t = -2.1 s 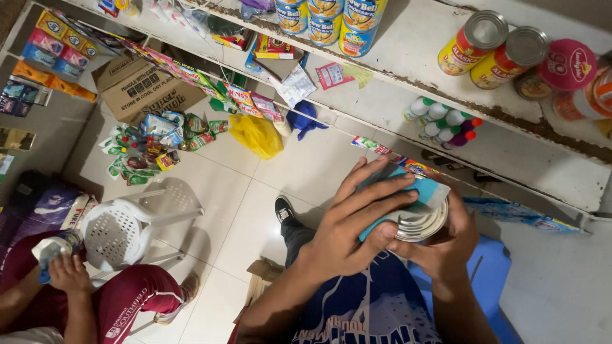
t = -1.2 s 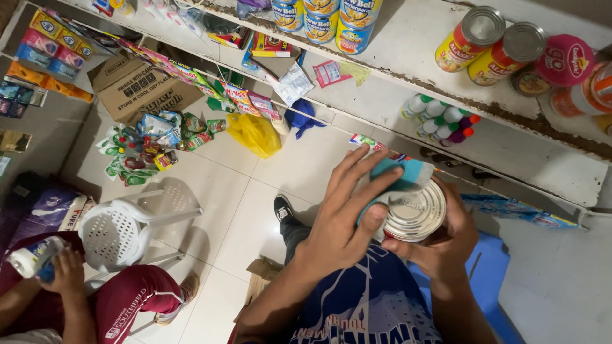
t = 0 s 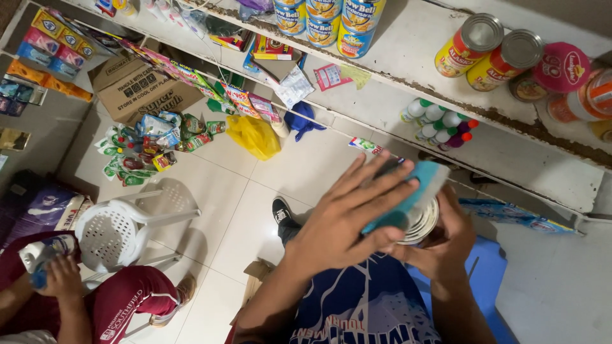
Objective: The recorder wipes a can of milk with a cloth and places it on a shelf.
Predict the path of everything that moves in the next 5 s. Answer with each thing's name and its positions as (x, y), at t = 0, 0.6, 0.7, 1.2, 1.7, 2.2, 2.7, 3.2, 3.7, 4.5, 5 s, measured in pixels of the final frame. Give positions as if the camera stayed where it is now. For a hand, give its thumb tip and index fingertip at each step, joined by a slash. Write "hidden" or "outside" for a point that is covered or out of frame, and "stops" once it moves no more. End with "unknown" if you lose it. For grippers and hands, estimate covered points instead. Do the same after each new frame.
blue and red Angel milk can: (416, 216) (421, 222) (419, 222) (420, 226) (418, 222) (412, 214) (408, 205) (413, 210) (417, 213) (423, 218) (416, 217)
teal, grey and blue cloth: (407, 196) (413, 198) (408, 198) (410, 203) (405, 199) (393, 199) (394, 184) (395, 182) (396, 186) (404, 196) (402, 187)
left hand: (401, 238)/(414, 186) (411, 244)/(428, 212) (401, 232)/(420, 202) (407, 241)/(424, 210) (401, 230)/(419, 196) (390, 207)/(406, 171) (386, 220)/(406, 192) (402, 235)/(418, 198) (426, 279)/(437, 219) (410, 247)/(417, 197) (418, 252)/(418, 193)
right hand: (383, 244)/(415, 180) (393, 243)/(428, 185) (386, 251)/(417, 190) (384, 247)/(422, 188) (386, 245)/(418, 189) (383, 240)/(414, 176) (378, 228)/(408, 171) (383, 232)/(405, 177) (392, 243)/(414, 182) (394, 243)/(414, 195) (387, 237)/(413, 182)

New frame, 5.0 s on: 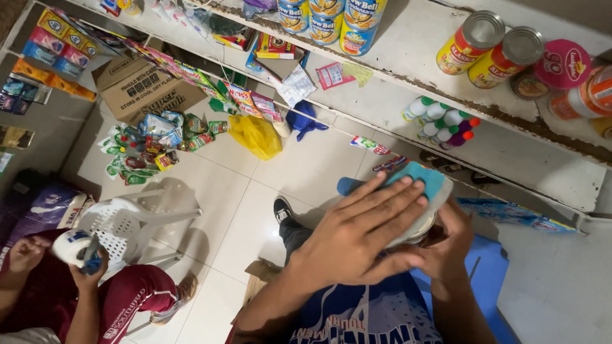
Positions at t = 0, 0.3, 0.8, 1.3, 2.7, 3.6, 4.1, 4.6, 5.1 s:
blue and red Angel milk can: (420, 225) (424, 228) hidden hidden (423, 228) (414, 229) (416, 230) (421, 217) (447, 211)
teal, grey and blue cloth: (407, 194) (405, 194) (399, 191) (404, 202) (411, 208) (396, 187) (402, 196) (406, 199) (408, 207)
left hand: (422, 261)/(423, 201) (419, 254)/(429, 217) (421, 258)/(432, 217) (417, 269)/(429, 212) (400, 229)/(415, 190) (416, 253)/(430, 202) (410, 255)/(425, 219) (381, 222)/(401, 165) (406, 236)/(408, 174)
right hand: (390, 244)/(417, 189) (390, 242)/(417, 188) (384, 243)/(413, 194) (392, 243)/(415, 195) (381, 239)/(416, 189) (392, 241)/(411, 204) (388, 246)/(409, 201) (389, 242)/(430, 183) (421, 243)/(475, 183)

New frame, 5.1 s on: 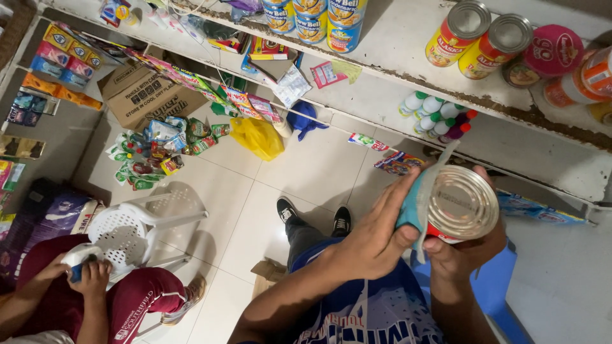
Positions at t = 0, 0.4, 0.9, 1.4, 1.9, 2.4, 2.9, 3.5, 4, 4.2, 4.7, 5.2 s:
blue and red Angel milk can: (457, 207) (467, 200) (454, 207) (428, 207) (413, 215) (386, 242) (428, 200) (396, 225) (399, 216) (402, 215) (406, 209) (404, 206)
teal, grey and blue cloth: (417, 204) (422, 207) (410, 204) (387, 204) (383, 221) (359, 194) (380, 214) (362, 191) (368, 193) (368, 203) stops
left hand: (416, 231)/(416, 171) (423, 246)/(420, 180) (424, 244)/(417, 169) (420, 252)/(408, 165) (407, 261)/(398, 165) (337, 201)/(352, 184) (368, 207)/(402, 176) (344, 171)/(376, 137) (356, 168)/(383, 149) (359, 166)/(380, 155) (358, 172)/(399, 172) (359, 169)/(387, 184)
right hand: (431, 240)/(485, 179) (452, 240)/(491, 174) (435, 245)/(479, 173) (410, 262)/(443, 170) (405, 272)/(435, 181) (375, 283)/(403, 208) (412, 229)/(467, 176) (386, 261)/(424, 195) (389, 248)/(425, 187) (394, 243)/(426, 185) (397, 233)/(433, 177) (393, 236)/(435, 179)

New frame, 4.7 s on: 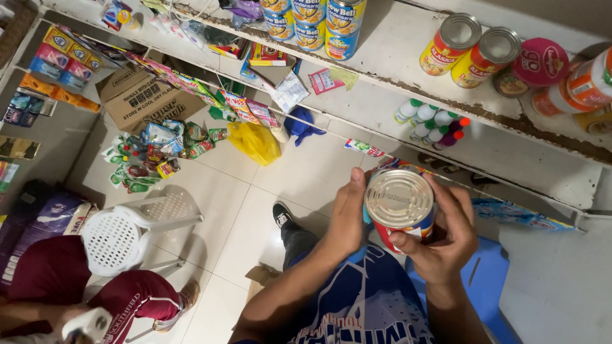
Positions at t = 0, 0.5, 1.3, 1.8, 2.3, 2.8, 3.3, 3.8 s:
blue and red Angel milk can: (401, 209) (398, 207) (415, 206) (411, 203) (428, 196) (441, 194) (433, 196) (427, 196)
teal, grey and blue cloth: (366, 205) (362, 204) (379, 197) (380, 189) (395, 203) (408, 206) (402, 216) (398, 216)
left hand: (355, 171)/(394, 172) (355, 168)/(382, 184) (359, 185)/(408, 152) (355, 182)/(396, 139) (387, 201)/(398, 152) (411, 229)/(406, 162) (395, 220)/(399, 160) (391, 200)/(398, 154)
right hand: (391, 233)/(428, 178) (387, 236)/(429, 180) (395, 237)/(443, 179) (383, 235)/(436, 177) (410, 231)/(458, 169) (436, 228)/(467, 166) (413, 227)/(469, 173) (436, 214)/(456, 169)

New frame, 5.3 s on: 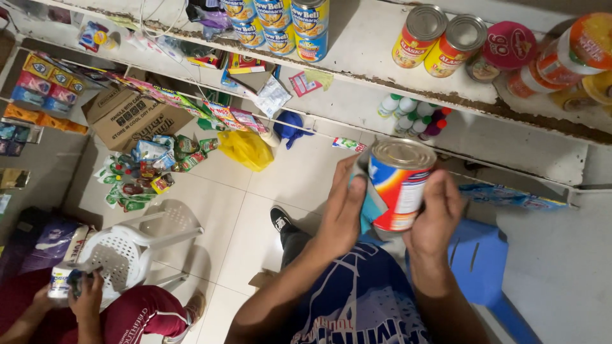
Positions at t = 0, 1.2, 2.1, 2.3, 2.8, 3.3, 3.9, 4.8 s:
blue and red Angel milk can: (399, 185) (403, 179) (414, 190) (414, 196) (415, 201) (422, 192) (416, 184) (406, 174)
teal, grey and blue cloth: (367, 199) (367, 197) (376, 192) (382, 192) (391, 185) (391, 185) (382, 188) (366, 184)
left hand: (362, 180)/(377, 150) (360, 182)/(375, 157) (365, 182)/(390, 205) (377, 167)/(409, 191) (385, 171)/(416, 184) (385, 178)/(414, 180) (377, 187)/(393, 140) (358, 185)/(374, 144)
right hand: (439, 176)/(422, 169) (424, 172)/(431, 150) (388, 194)/(440, 150) (388, 209)/(445, 161) (386, 222)/(456, 172) (432, 197)/(455, 161) (382, 204)/(433, 160) (380, 199)/(429, 151)

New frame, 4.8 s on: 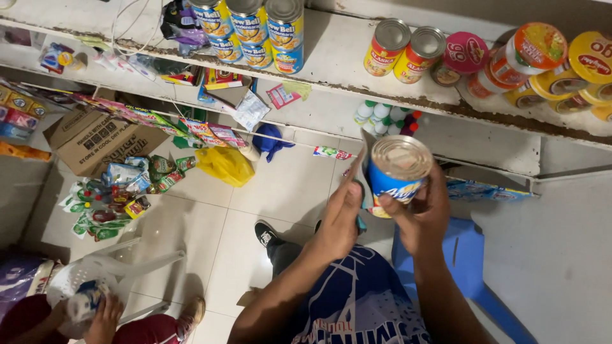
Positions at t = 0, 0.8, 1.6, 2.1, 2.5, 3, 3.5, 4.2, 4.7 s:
blue and red Angel milk can: (397, 175) (379, 177) (380, 118) (392, 115) (395, 110) (395, 110) (395, 115) (391, 114) (398, 121)
teal, grey and blue cloth: (361, 183) (353, 178) (348, 207) (341, 202) (348, 208) (336, 212) (341, 217) (343, 219) (345, 223)
left hand: (355, 183)/(366, 146) (346, 174)/(351, 139) (333, 205)/(351, 196) (326, 199)/(344, 196) (329, 203)/(349, 202) (315, 207)/(330, 207) (321, 212)/(339, 213) (323, 208)/(343, 217) (325, 212)/(343, 217)
right hand: (374, 200)/(416, 153) (364, 203)/(397, 152) (371, 130)/(400, 104) (376, 126)/(408, 119) (380, 125)/(405, 115) (380, 119)/(400, 119) (382, 127)/(398, 130) (377, 130)/(397, 127) (383, 128)/(403, 134)

